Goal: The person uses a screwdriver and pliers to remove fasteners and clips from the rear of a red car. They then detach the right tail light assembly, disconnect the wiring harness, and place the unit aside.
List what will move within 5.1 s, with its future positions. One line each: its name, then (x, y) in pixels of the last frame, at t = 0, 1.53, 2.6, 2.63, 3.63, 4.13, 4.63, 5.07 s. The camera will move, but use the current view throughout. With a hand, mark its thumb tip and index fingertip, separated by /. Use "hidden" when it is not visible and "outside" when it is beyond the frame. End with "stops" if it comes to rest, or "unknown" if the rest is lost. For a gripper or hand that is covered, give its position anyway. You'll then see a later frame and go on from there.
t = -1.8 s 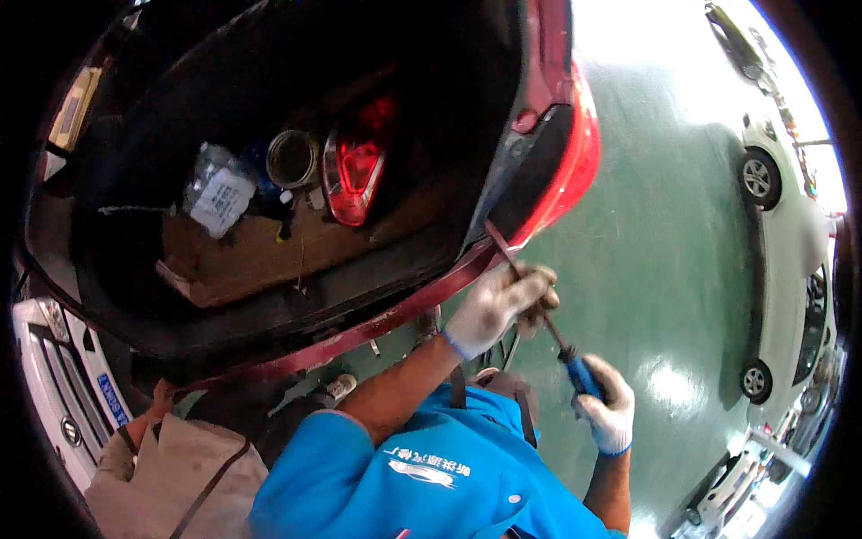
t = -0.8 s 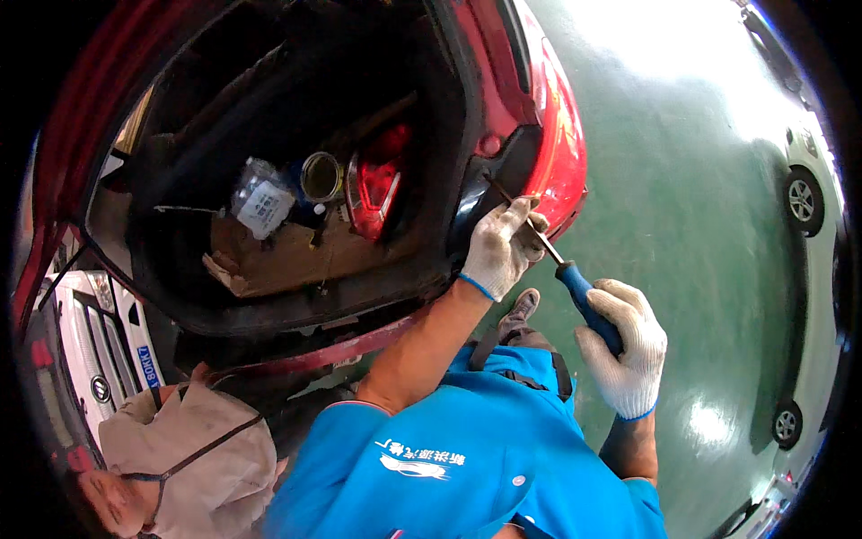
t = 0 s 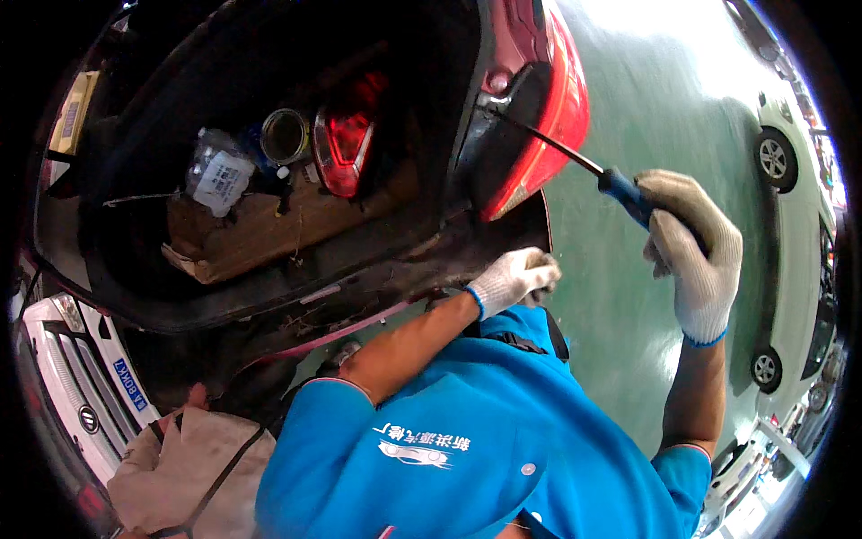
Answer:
blue-handled screwdriver: (602, 175) (600, 163) (615, 130) (614, 131) (576, 154) (606, 153) (549, 134) (561, 131)
red rear bumper cover with black inside: (343, 313) (356, 322) (347, 322) (347, 321) (438, 355) stops
left hand: (554, 268)/(553, 271) (407, 302)/(405, 304) (403, 320)/(402, 322) (403, 321)/(401, 322) (468, 181)/(414, 131) (468, 176)/(419, 131) (653, 207)/(647, 198) (652, 182)/(659, 149)
right hand: (662, 217)/(647, 191) (714, 143)/(679, 111) (731, 155)/(699, 114) (731, 155)/(699, 114) (736, 240)/(688, 174) (740, 253)/(711, 192) (741, 290)/(717, 230) (736, 255)/(733, 223)

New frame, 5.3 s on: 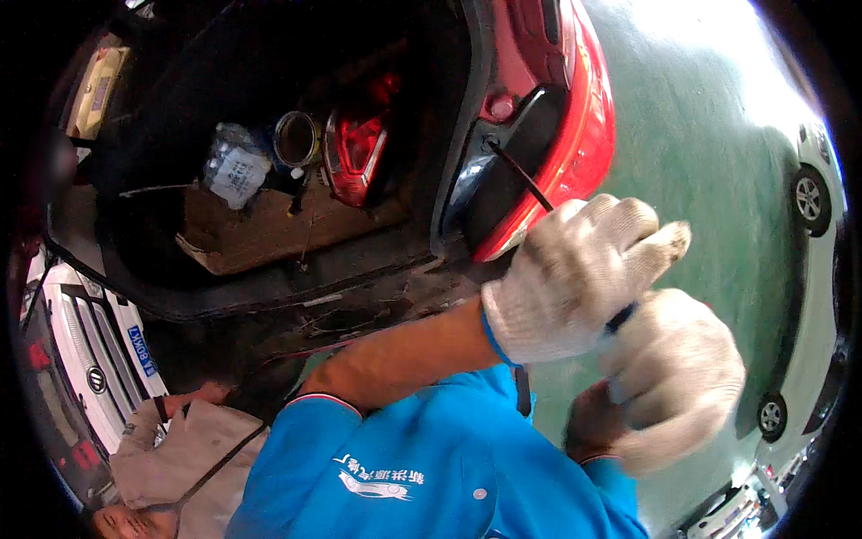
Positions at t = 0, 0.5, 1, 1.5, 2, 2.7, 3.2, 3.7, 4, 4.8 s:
blue-handled screwdriver: (547, 205) (631, 298) (633, 270) (640, 251) (601, 230) (637, 258) hidden hidden hidden (621, 358)
left hand: (645, 278)/(676, 232) (602, 280)/(656, 243) (588, 258)/(613, 207) (599, 243)/(608, 186) (593, 219)/(616, 173) (572, 221)/(604, 179) (567, 187)/(600, 149) (524, 171)/(547, 109) (483, 131)/(485, 117) (490, 138)/(484, 123)
right hand: (673, 449)/(644, 439) (628, 388)/(650, 369) (662, 343)/(698, 358) (663, 338)/(696, 305) (669, 281)/(694, 256) (672, 389)/(707, 338) (681, 314)/(702, 258) (705, 386)/(753, 355) (681, 322)/(721, 293) (664, 367)/(712, 338)

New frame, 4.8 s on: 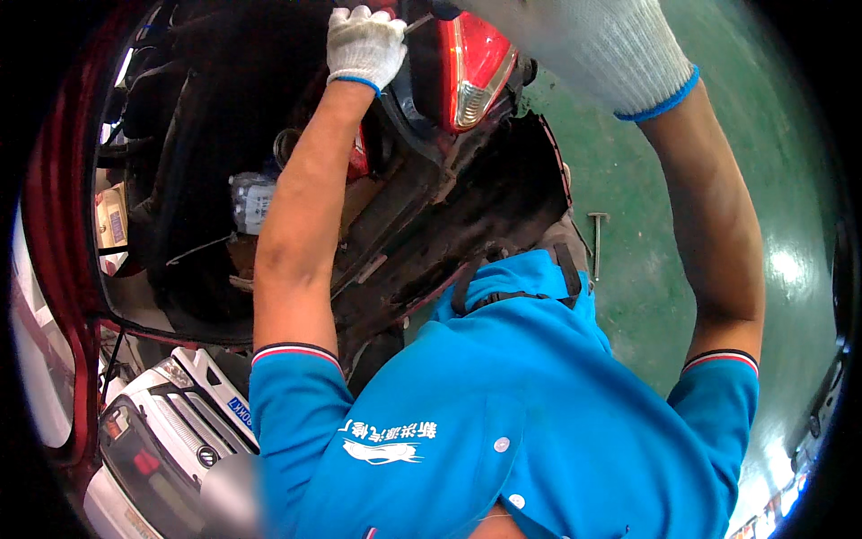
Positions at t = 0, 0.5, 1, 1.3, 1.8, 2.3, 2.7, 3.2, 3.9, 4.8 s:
blue-handled screwdriver: (438, 12) outside outside outside outside outside (557, 4) (671, 115) (648, 149) (679, 258)
left hand: (399, 48)/(388, 42) (402, 40)/(393, 26) (396, 42)/(398, 26) (397, 39)/(394, 33) (404, 29)/(403, 28) (399, 39)/(396, 31) (392, 46)/(384, 39) (392, 42)/(394, 41) (395, 38)/(395, 31) (407, 159)/(394, 162)
right hand: outside outside outside outside outside outside (643, 10)/outside (732, 135)/(734, 130) (684, 167)/(684, 165) (706, 258)/(699, 271)

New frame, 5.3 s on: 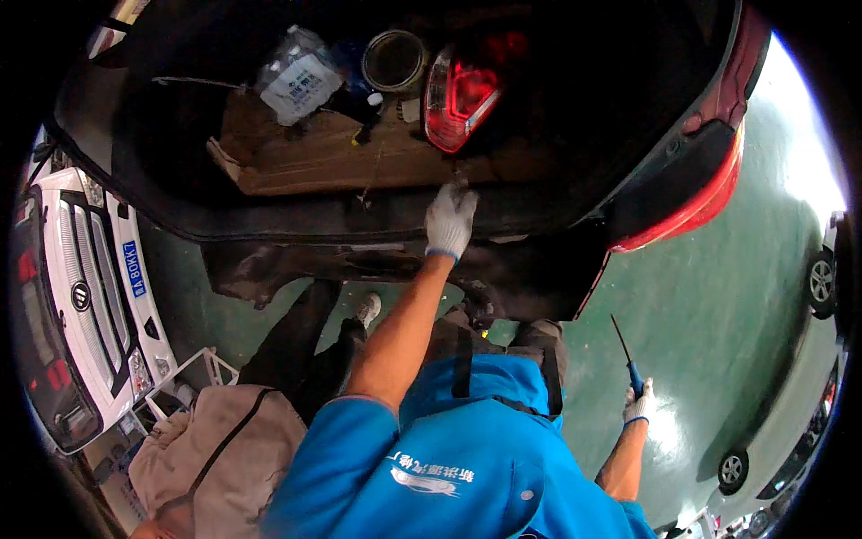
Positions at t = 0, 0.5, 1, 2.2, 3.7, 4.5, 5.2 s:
blue-handled screwdriver: (630, 365) (650, 333) (628, 296) (663, 296) hidden (675, 277) (675, 277)
red tail light assembly: (695, 195) (695, 195) (695, 195) (695, 195) (709, 112) (722, 127) (656, 146)
left hand: (475, 195)/(465, 183) (510, 238)/(506, 233) (495, 338)/(485, 327) (525, 249)/(518, 235) (539, 233)/(491, 209) (571, 212)/(565, 183) (537, 198)/(540, 183)
right hand: (652, 377)/(643, 384) (677, 346)/(668, 351) (655, 300)/(652, 312) (678, 312)/(679, 309) (683, 257)/(651, 225) (715, 191)/(712, 169) (703, 82)/(684, 88)

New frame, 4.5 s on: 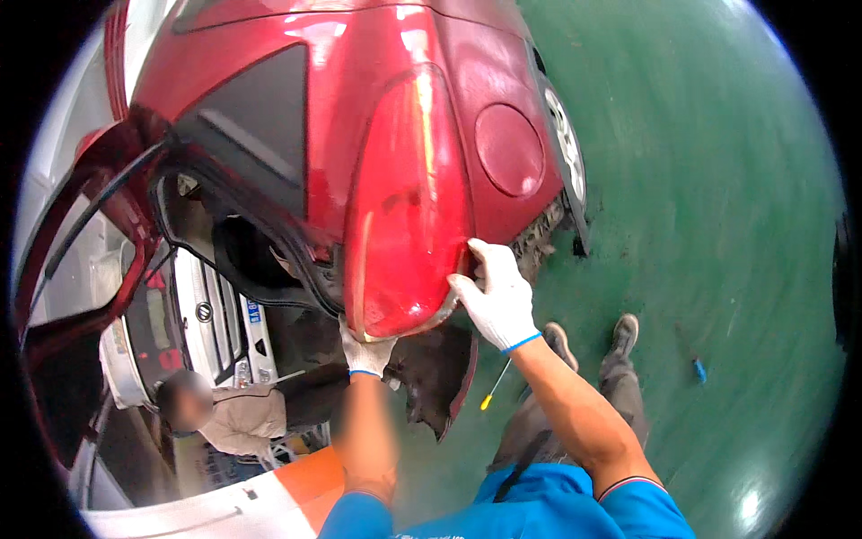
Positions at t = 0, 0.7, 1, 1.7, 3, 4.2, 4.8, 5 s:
red tail light assembly: (407, 216) (446, 238) (466, 227) (436, 223) (438, 216) (426, 222) (428, 214) (420, 210)
left hand: (344, 310)/(368, 289) (370, 297)/(391, 284) (378, 294)/(394, 283) (372, 305)/(405, 290) (360, 315)/(399, 293) (362, 320)/(394, 292) (349, 318)/(384, 288) (341, 318)/(377, 290)
right hand: (460, 276)/(479, 246) (474, 139)/(501, 146) (496, 129)/(514, 145) (463, 148)/(481, 122) (524, 121)/(556, 100) (477, 235)/(505, 195) (477, 278)/(486, 278) (445, 302)/(437, 303)

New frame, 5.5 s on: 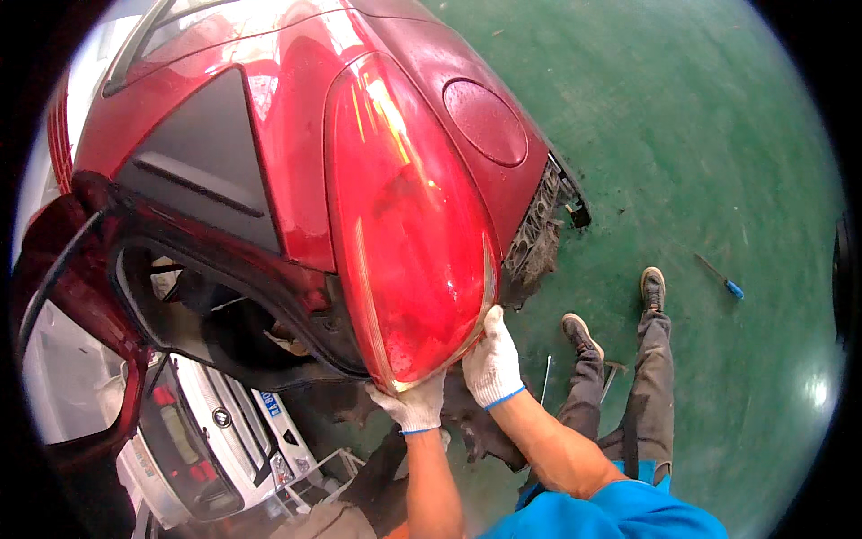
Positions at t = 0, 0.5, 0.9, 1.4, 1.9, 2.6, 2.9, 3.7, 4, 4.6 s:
red tail light assembly: (408, 229) (432, 229) (418, 229) (420, 228) (411, 231) (420, 249) (406, 253) (405, 261) (503, 292) (545, 348)
left hand: (359, 387)/(385, 339) (368, 381)/(396, 331) (366, 386)/(392, 340) (362, 383)/(391, 335) (363, 376)/(391, 337) (348, 322)/(331, 300) (356, 318)/(324, 291) (380, 304)/(326, 289) (460, 384)/(411, 343) (488, 419)/(472, 390)
right hand: (497, 308)/(472, 295) (512, 302)/(484, 283) (502, 299)/(475, 287) (503, 299)/(475, 285) (497, 310)/(473, 291) (502, 308)/(477, 287) (491, 304)/(473, 286) (475, 290)/(448, 298) (523, 364)/(520, 360) (583, 392)/(558, 357)

